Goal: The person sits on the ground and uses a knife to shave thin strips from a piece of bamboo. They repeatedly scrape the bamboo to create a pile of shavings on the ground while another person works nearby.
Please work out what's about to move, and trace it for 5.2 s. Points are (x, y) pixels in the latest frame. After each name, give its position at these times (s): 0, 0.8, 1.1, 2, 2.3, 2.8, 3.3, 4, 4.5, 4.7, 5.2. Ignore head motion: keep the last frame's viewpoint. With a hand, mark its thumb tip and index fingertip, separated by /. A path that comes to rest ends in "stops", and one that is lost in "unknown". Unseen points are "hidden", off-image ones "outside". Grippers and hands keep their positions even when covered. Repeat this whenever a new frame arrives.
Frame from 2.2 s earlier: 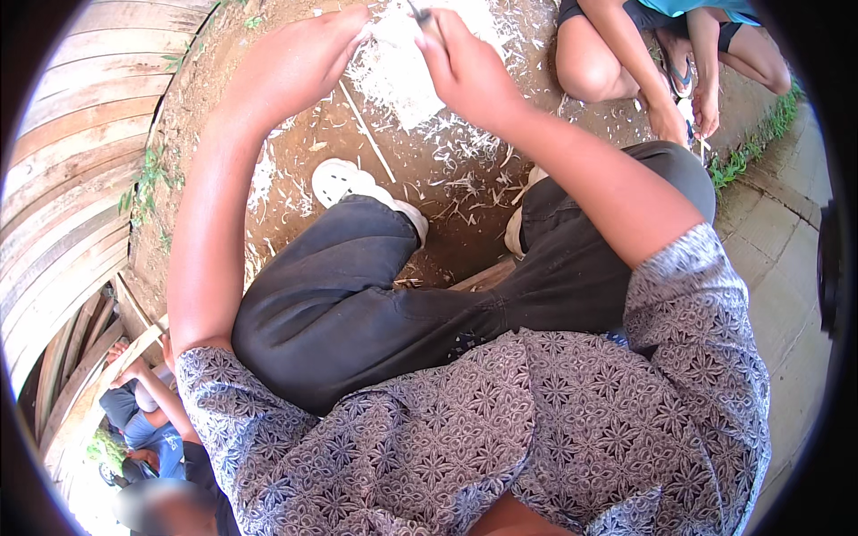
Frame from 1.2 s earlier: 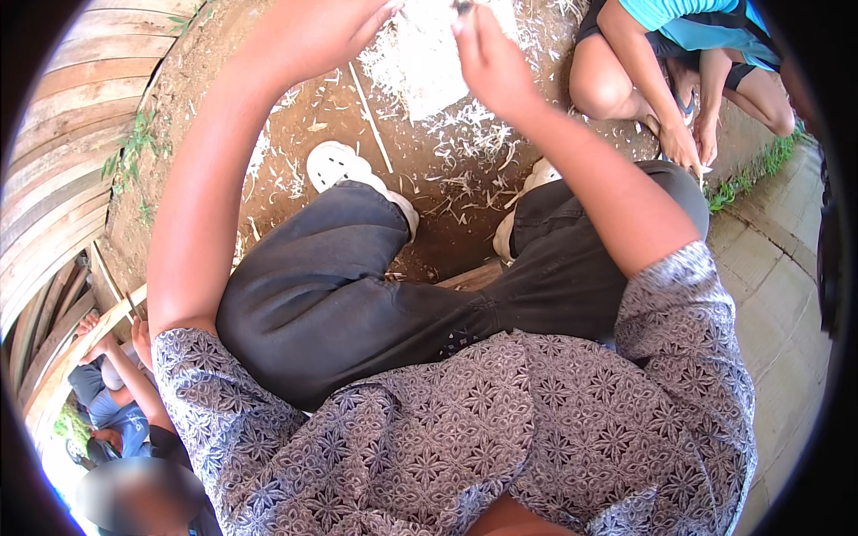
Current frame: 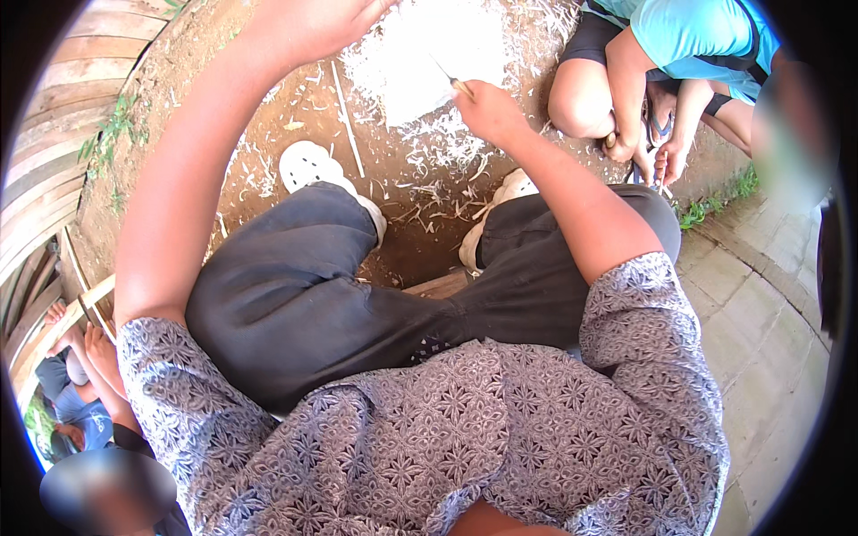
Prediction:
knife with pale handle: (450, 78) (442, 48) (449, 68) (424, 1) (404, 19) (437, 68) (428, 15) (439, 71) (419, 26) (441, 75) (435, 70)
short pale bamboo strip: hidden hidden hidden (381, 14) (390, 21) (396, 30) (389, 25) (402, 29) (384, 19) (408, 27) (402, 26)
left hand: outside outside outside (374, 1)/(333, 16) (385, 9)/(346, 21) (389, 14)/(349, 25) (399, 14)/(355, 24) (400, 13)/(359, 24) (379, 7)/(346, 18) (401, 15)/(363, 22) (401, 14)/(361, 22)
right hand: (457, 72)/(463, 69) (447, 61)/(454, 65) (443, 72)/(454, 74) (431, 46)/(436, 59) (431, 60)/(434, 63) (430, 78)/(445, 93) (426, 52)/(438, 65) (433, 83)/(449, 100) (426, 64)/(439, 77) (441, 99)/(452, 109) (447, 105)/(460, 102)

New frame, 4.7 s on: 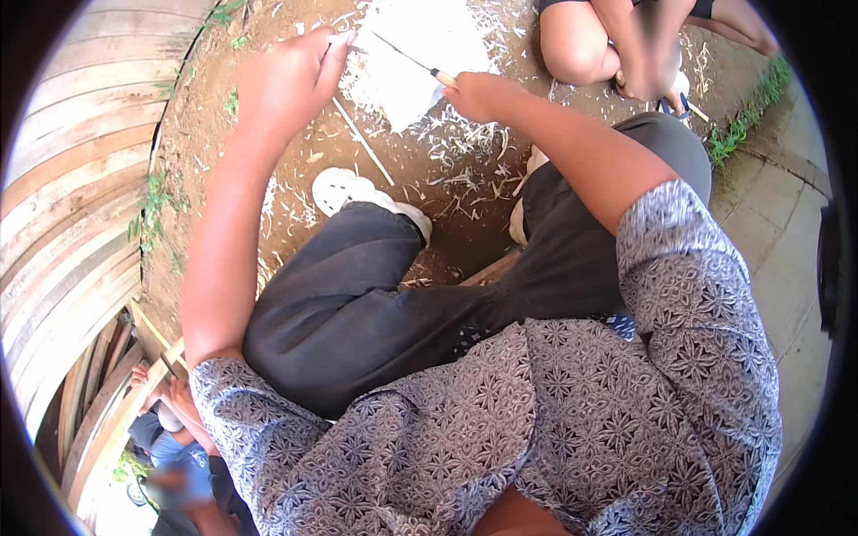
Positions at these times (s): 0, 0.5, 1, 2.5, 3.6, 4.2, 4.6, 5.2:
knife with pale handle: (428, 68) (421, 66) (385, 33) (425, 35) (423, 88) (414, 93) (422, 40) (460, 2)
short pale bamboo strip: (361, 43) (356, 44) hidden hidden hidden hidden hidden (290, 39)
left hand: (347, 37)/(321, 55) (348, 35)/(320, 55) (305, 17)/(291, 36) (275, 42)/(263, 65) (197, 39)/(216, 48) (209, 32)/(229, 45) stops
right hand: (435, 91)/(452, 96) (443, 94)/(458, 86) (410, 61)/(401, 35) (428, 48)/(428, 34) (439, 95)/(425, 79) (430, 80)/(423, 68) (441, 53)/(437, 43) (476, 22)/(471, 7)

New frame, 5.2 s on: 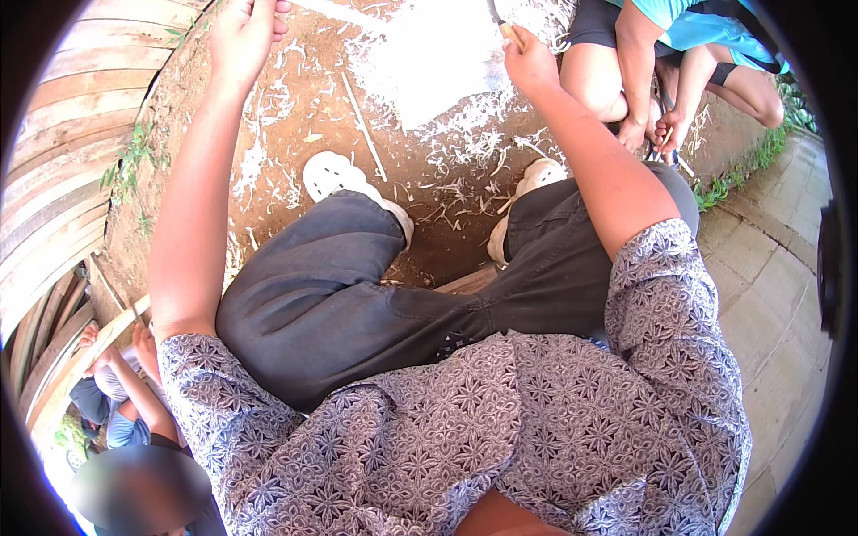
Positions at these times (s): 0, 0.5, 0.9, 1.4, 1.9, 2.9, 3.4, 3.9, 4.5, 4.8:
knife with pale handle: (499, 21) (480, 50) (467, 93) (520, 14) (444, 13) (421, 29) (452, 85) (437, 75) (448, 78) (417, 62)
short pale bamboo strip: (335, 11) (330, 19) (337, 16) (354, 15) (374, 5) (375, 5) (376, 34) (390, 61) (401, 57) (388, 40)
left hand: outside/(276, 3) outside outside outside (362, 3)/(335, 15) (378, 8)/(333, 28) (355, 23)/(324, 44) (368, 79)/(342, 73) (375, 71)/(359, 58) (373, 43)/(357, 38)
right hand: (509, 44)/(507, 29) (508, 62)/(504, 50) (507, 90)/(497, 83) (547, 31)/(542, 28) (467, 49)/(468, 44) (437, 68)/(432, 43) (459, 106)/(463, 96) (442, 105)/(439, 83) (454, 95)/(459, 83) (428, 83)/(432, 75)

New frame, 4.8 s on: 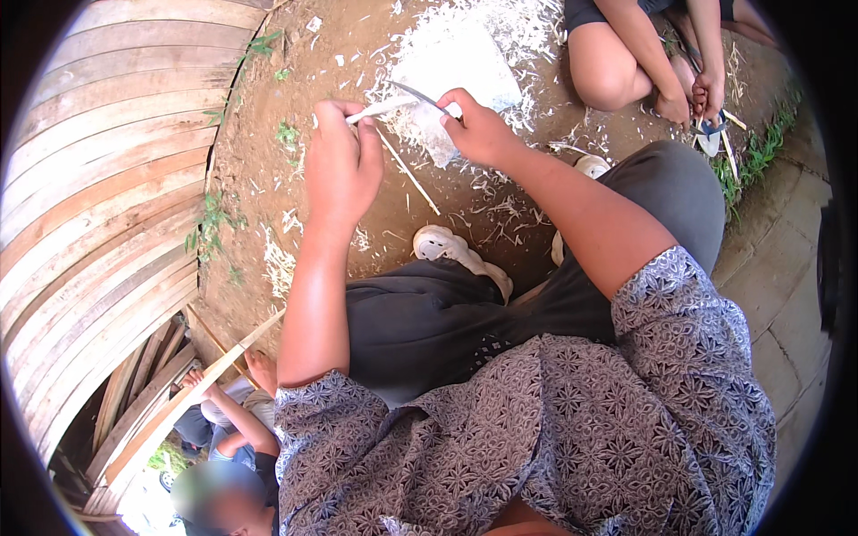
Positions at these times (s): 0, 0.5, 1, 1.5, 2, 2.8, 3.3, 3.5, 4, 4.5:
knife with pale handle: (429, 102) (413, 103) (375, 109) (377, 106) (412, 106) (433, 105) (384, 101) (404, 107) (464, 99) (383, 109)
short pale bamboo strip: (379, 109) (373, 115) (372, 115) (371, 114) (368, 109) (375, 109) (373, 110) (363, 109) (363, 115) (374, 114)
left hand: (367, 118)/(354, 115) (355, 128)/(342, 132) (363, 124)/(352, 123) (362, 121)/(352, 124) (360, 117)/(345, 129) (363, 117)/(351, 120) (369, 117)/(360, 119) (358, 115)/(351, 118) (339, 129)/(336, 134) (364, 125)/(349, 133)
right hand: (445, 120)/(447, 109) (427, 121)/(432, 112) (401, 134)/(404, 124) (403, 126)/(406, 119) (423, 122)/(427, 116) (441, 122)/(448, 118) (401, 122)/(408, 115) (421, 124)/(426, 116) (466, 104)/(473, 100) (406, 125)/(409, 121)

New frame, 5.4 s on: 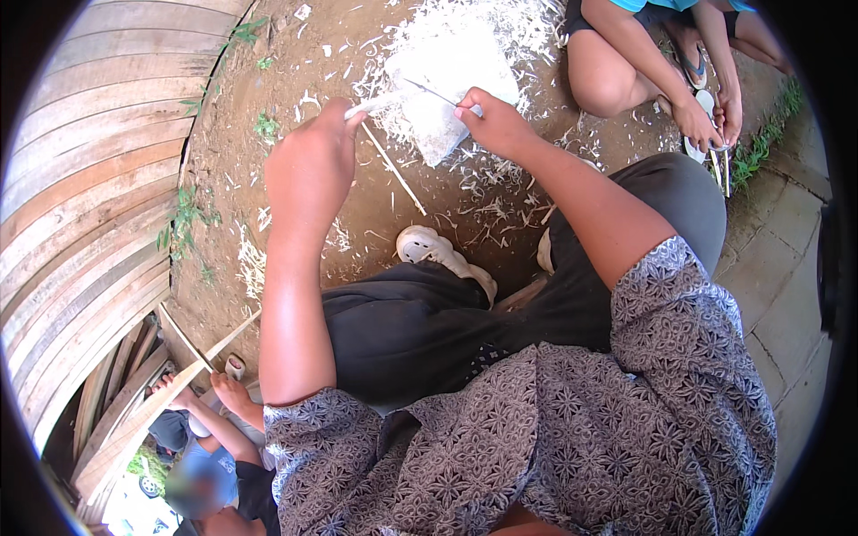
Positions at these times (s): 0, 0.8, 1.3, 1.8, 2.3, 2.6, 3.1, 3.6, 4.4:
knife with pale handle: (445, 99) (404, 112) (433, 110) (435, 114) (418, 117) (363, 112) (443, 118) (356, 112) (411, 108)
short pale bamboo strip: (378, 103) (353, 103) (369, 104) (367, 105) (356, 109) (357, 111) (379, 105) (352, 108) (349, 109)
left hand: (357, 117)/(342, 119) (336, 106)/(326, 117) (345, 103)/(332, 115) (345, 106)/(334, 118) (336, 119)/(326, 122) (344, 119)/(333, 120) (361, 113)/(345, 119) (342, 118)/(328, 117) (319, 119)/(312, 129)
right hand: (457, 113)/(465, 111) (417, 131)/(414, 114) (445, 125)/(441, 114) (454, 132)/(449, 120) (428, 132)/(427, 124) (391, 134)/(391, 131) (454, 129)/(458, 127) (383, 134)/(385, 128) (424, 125)/(425, 122)

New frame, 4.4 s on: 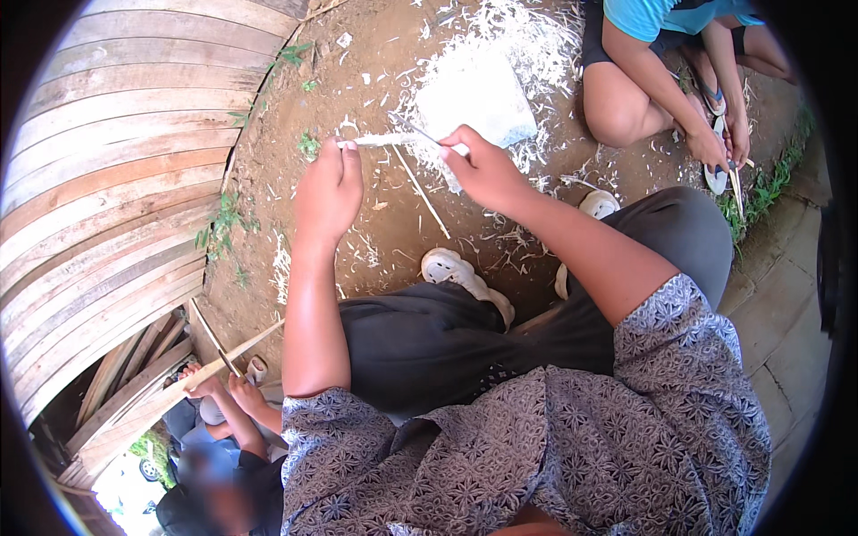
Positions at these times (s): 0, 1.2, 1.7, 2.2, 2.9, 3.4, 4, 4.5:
knife with pale handle: (434, 139) (398, 140) (449, 127) (390, 133) (441, 132) (467, 150) (414, 150) (441, 173)
short pale bamboo strip: (378, 139) (376, 140) (399, 136) (391, 137) (392, 135) (409, 142) (398, 156) (418, 188)
left hand: (351, 146)/(346, 155) (359, 143)/(352, 151) (379, 143)/(372, 147) (390, 142)/(373, 145) (373, 141)/(364, 141) (390, 149)/(380, 148) (379, 169)/(372, 171) (414, 220)/(403, 226)
right hand: (445, 156)/(447, 153) (417, 156)/(423, 152) (458, 142)/(466, 139) (410, 154)/(417, 149) (443, 144)/(449, 141) (468, 160)/(476, 156) (431, 163)/(438, 161) (453, 182)/(456, 177)

